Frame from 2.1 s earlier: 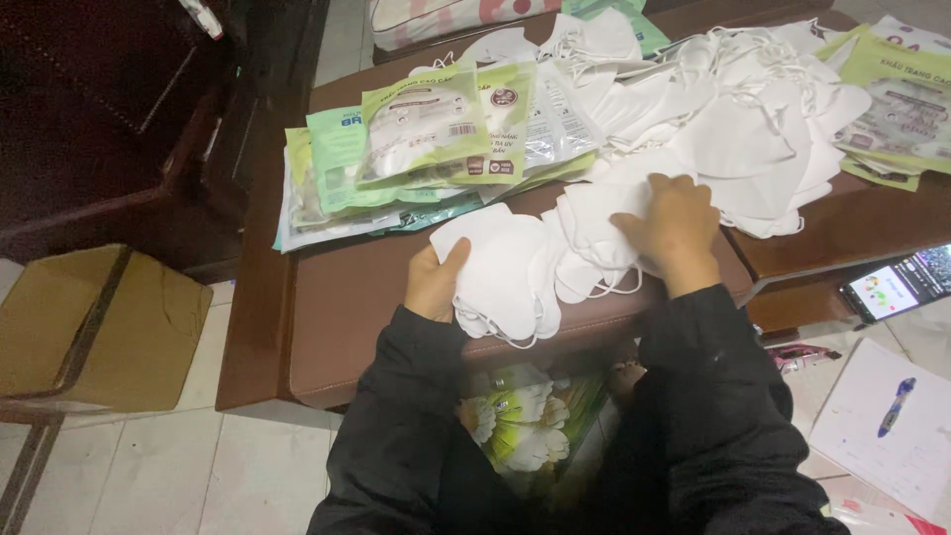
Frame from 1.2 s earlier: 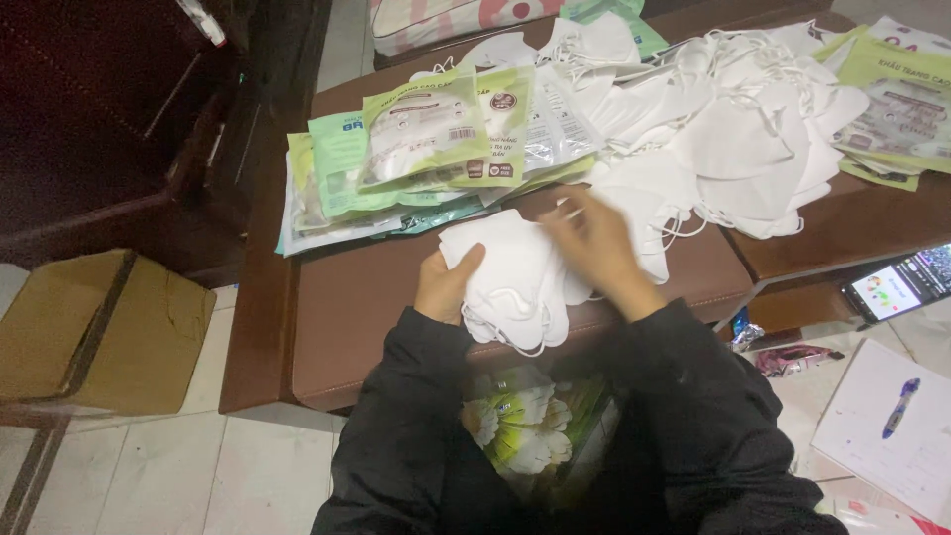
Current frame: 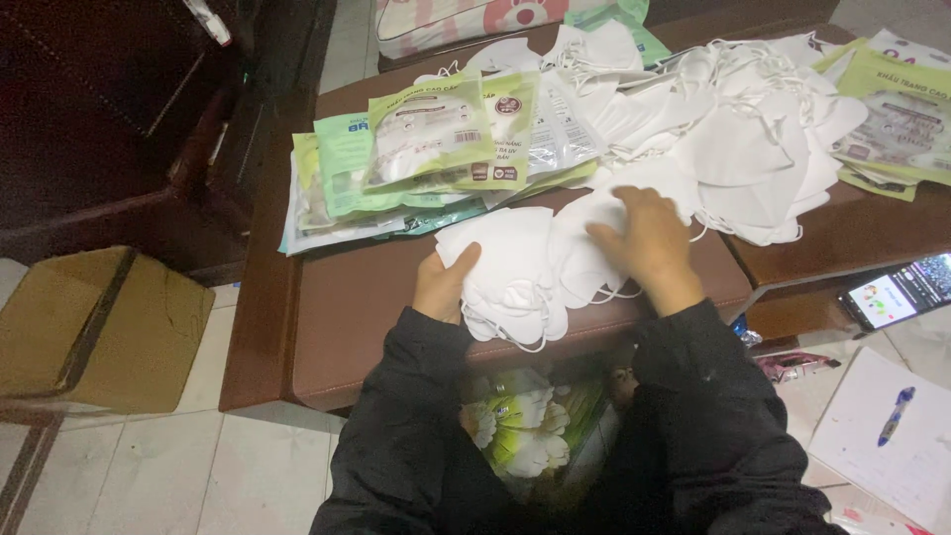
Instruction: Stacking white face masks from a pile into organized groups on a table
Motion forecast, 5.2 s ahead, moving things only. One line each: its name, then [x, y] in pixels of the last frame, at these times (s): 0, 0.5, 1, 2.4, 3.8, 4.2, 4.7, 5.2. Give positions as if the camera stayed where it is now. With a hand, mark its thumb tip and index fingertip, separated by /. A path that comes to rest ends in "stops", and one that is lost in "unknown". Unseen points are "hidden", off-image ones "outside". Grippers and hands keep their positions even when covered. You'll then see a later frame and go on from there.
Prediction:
stack of white face masks: [505, 272] [501, 268] [510, 273] [524, 267] [536, 267] [535, 268] [574, 214] [605, 236]
white face mask: [597, 230] [602, 203] [509, 251] hidden hidden hidden hidden hidden
white face mask: hidden hidden hidden hidden [688, 191] [640, 212] [720, 175] [697, 161]
left hand: [486, 244]/[475, 237] [479, 241]/[465, 236] [492, 245]/[476, 239] [504, 244]/[491, 239] [526, 245]/[509, 243] [524, 243]/[510, 239] [540, 205]/[527, 191] [584, 221]/[564, 217]
right hand: [591, 223]/[614, 193] [634, 185]/[640, 178] [584, 203]/[605, 180] [537, 241]/[559, 209] [732, 196]/[745, 194] [669, 206]/[685, 195] [751, 181]/[737, 164] [732, 172]/[724, 151]

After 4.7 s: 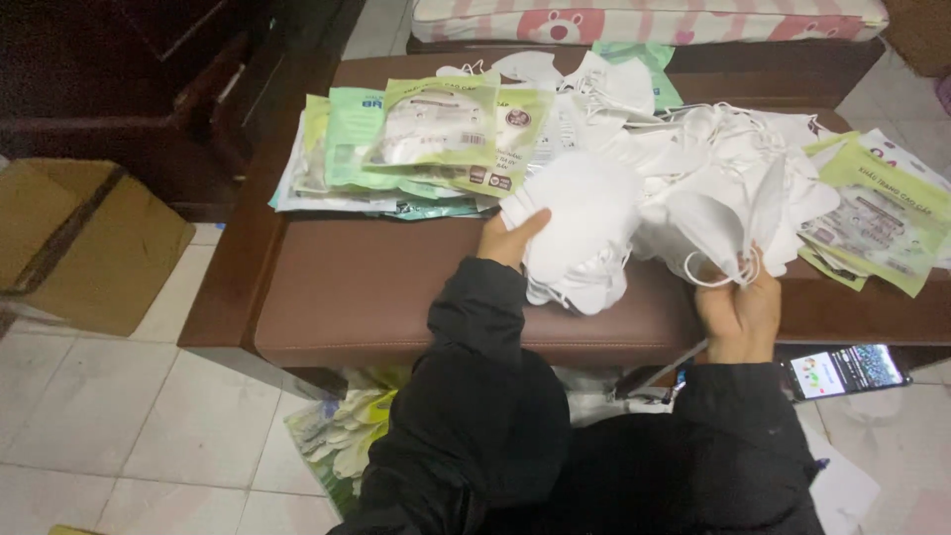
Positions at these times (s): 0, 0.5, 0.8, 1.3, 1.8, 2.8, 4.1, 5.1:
stack of white face masks: [576, 230] [600, 258] [604, 263] [612, 259] [589, 259] [632, 238] [561, 276] [534, 277]
white face mask: [719, 226] [702, 208] [640, 227] hidden hidden hidden hidden hidden
left hand: [546, 214]/[537, 198] [585, 239]/[565, 232] [592, 221]/[572, 223] [608, 214]/[592, 218] [586, 239]/[564, 226] [626, 205]/[606, 201] [543, 262]/[552, 247] [516, 265]/[522, 250]
right hand: [746, 238]/[736, 219] [731, 225]/[728, 204] [665, 244]/[673, 240] [671, 244]/[684, 240] [654, 266]/[689, 239] [650, 257]/[713, 226] [788, 240]/[795, 236] [669, 243]/[709, 218]

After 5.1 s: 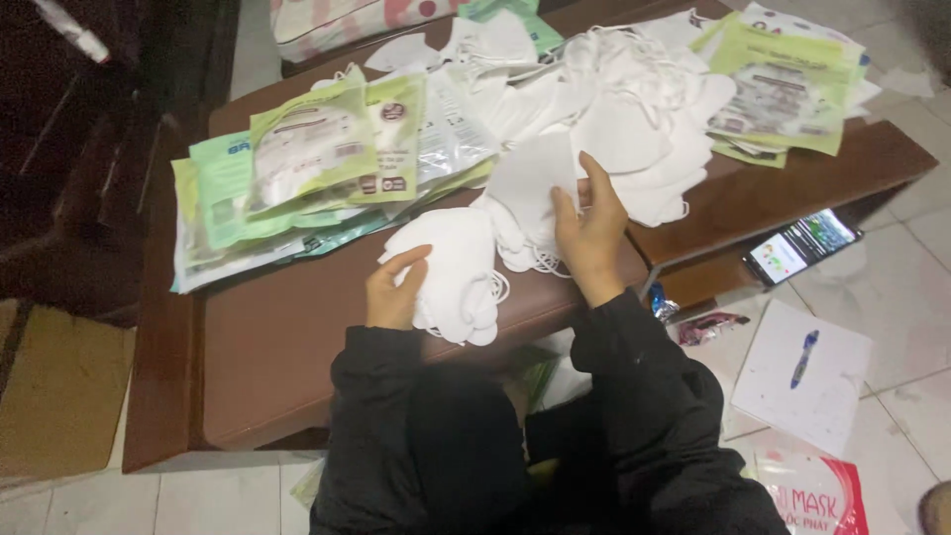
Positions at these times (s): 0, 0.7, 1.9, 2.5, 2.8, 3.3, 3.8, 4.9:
left hand: [426, 266]/[427, 249] [433, 262]/[376, 224] [402, 244]/[420, 243] [409, 242]/[427, 237] [404, 240]/[431, 245] [427, 255]/[426, 239] [424, 245]/[429, 237] [413, 237]/[424, 238]
right hand: [559, 194]/[584, 156] [544, 213]/[574, 181] [523, 249]/[528, 223] [532, 238]/[537, 233] [516, 236]/[522, 232] [556, 236]/[578, 194] [566, 205]/[575, 188] [516, 228]/[525, 229]

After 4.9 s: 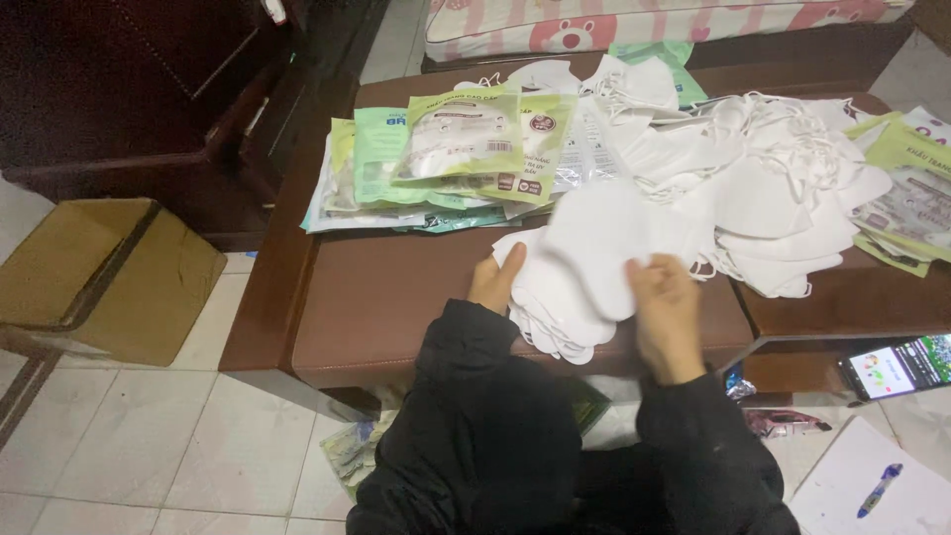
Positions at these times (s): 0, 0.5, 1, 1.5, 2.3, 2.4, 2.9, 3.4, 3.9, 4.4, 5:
stack of white face masks: [553, 297] [561, 285] [556, 293] [560, 286] [561, 286] [559, 286] [560, 287] [563, 283] [604, 270] [679, 241] [600, 260]
white face mask: [600, 241] [561, 273] hidden hidden hidden hidden hidden hidden hidden hidden hidden
white face mask: hidden [641, 247] [607, 239] [563, 262] hidden hidden hidden hidden hidden hidden hidden
white face mask: hidden hidden hidden [657, 245] [576, 265] [562, 270] hidden hidden hidden hidden hidden
white face mask: hidden hidden hidden hidden hidden hidden [672, 223] [567, 254] hidden hidden hidden
white face mask: hidden hidden hidden hidden hidden hidden hidden hidden [771, 224] [697, 213] hidden
left hand: [527, 244]/[530, 248] [538, 259]/[531, 253] [527, 244]/[529, 246] [540, 263]/[532, 254] [535, 256]/[530, 249] [541, 262]/[531, 252] [538, 260]/[528, 252] [541, 265]/[529, 254] [579, 241]/[570, 233] [673, 211]/[654, 199] [605, 259]/[565, 226]
right hand: [630, 262]/[637, 266] [650, 260]/[691, 234] [630, 242]/[648, 225] [672, 248]/[725, 222] [624, 243]/[628, 234] [656, 232]/[664, 225] [719, 217]/[726, 220] [657, 235]/[676, 228] [807, 224]/[813, 250] [717, 219]/[724, 220] [601, 258]/[616, 260]

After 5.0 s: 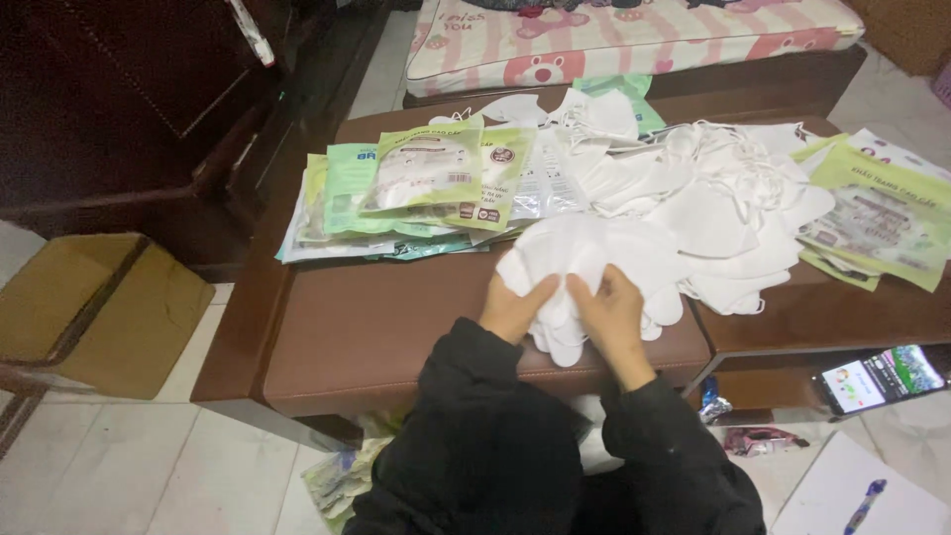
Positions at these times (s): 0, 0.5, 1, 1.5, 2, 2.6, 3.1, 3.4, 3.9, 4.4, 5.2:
stack of white face masks: [565, 279] [514, 304] [516, 305] [527, 306] [525, 309] [528, 293] [519, 302] [520, 301] [523, 310] [516, 308] [525, 304]
white face mask: hidden [624, 253] [634, 258] [531, 290] hidden hidden hidden hidden hidden hidden hidden
white face mask: hidden hidden hidden [628, 259] [634, 232] [529, 283] hidden hidden hidden hidden hidden
white face mask: hidden hidden hidden hidden hidden [627, 255] [622, 238] [528, 283] [524, 291] hidden hidden
white face mask: hidden hidden hidden hidden hidden hidden hidden hidden [621, 261] [527, 287] hidden
left hand: [565, 278]/[531, 248] [493, 301]/[504, 301] [495, 291]/[507, 283] [500, 294]/[494, 260] [503, 288]/[512, 283] [508, 269]/[501, 266] [499, 277]/[490, 277] [496, 244]/[496, 265] [504, 282]/[491, 277] [479, 240]/[492, 271] [501, 277]/[500, 279]
right hand: [567, 277]/[582, 279] [622, 291]/[616, 291] [687, 262]/[694, 258] [646, 264]/[679, 250] [656, 272]/[667, 267] [645, 264]/[669, 258] [650, 252]/[660, 248] [547, 290]/[554, 288] [652, 272]/[669, 262] [557, 286]/[562, 285] [661, 248]/[667, 250]

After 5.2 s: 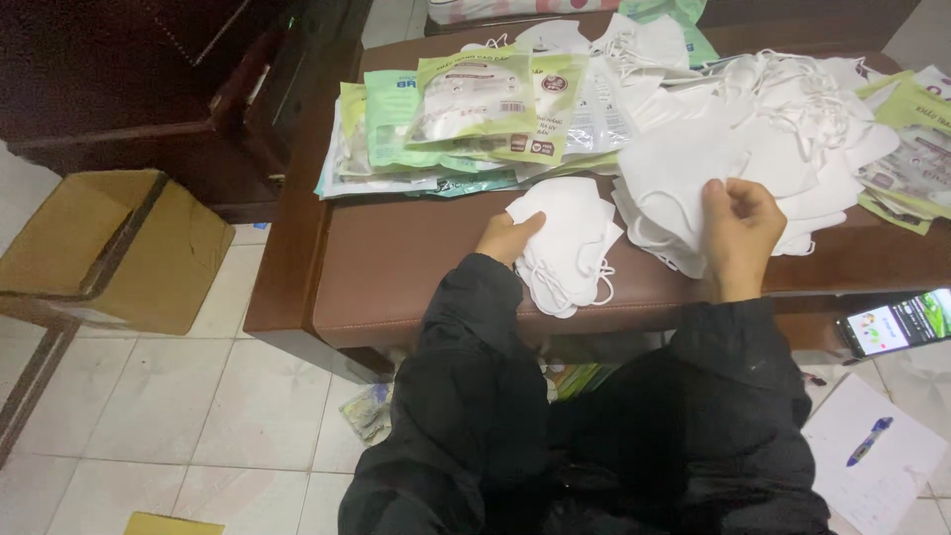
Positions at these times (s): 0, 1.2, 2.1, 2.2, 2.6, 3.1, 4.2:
white face mask: hidden hidden [672, 188] [673, 186] [562, 220] [564, 217] hidden
white face mask: hidden hidden hidden hidden hidden [669, 190] [572, 211]
left hand: [543, 214]/[538, 217] [549, 214]/[527, 216] [551, 213]/[531, 214] [550, 214]/[530, 214] [527, 173]/[518, 211] [551, 215]/[534, 215] [554, 215]/[538, 212]
right hand: [715, 183]/[720, 186] [635, 191]/[634, 180] [667, 211]/[670, 198] [674, 207]/[671, 197] [592, 221]/[583, 209] [643, 228]/[665, 204] [661, 222]/[664, 212]

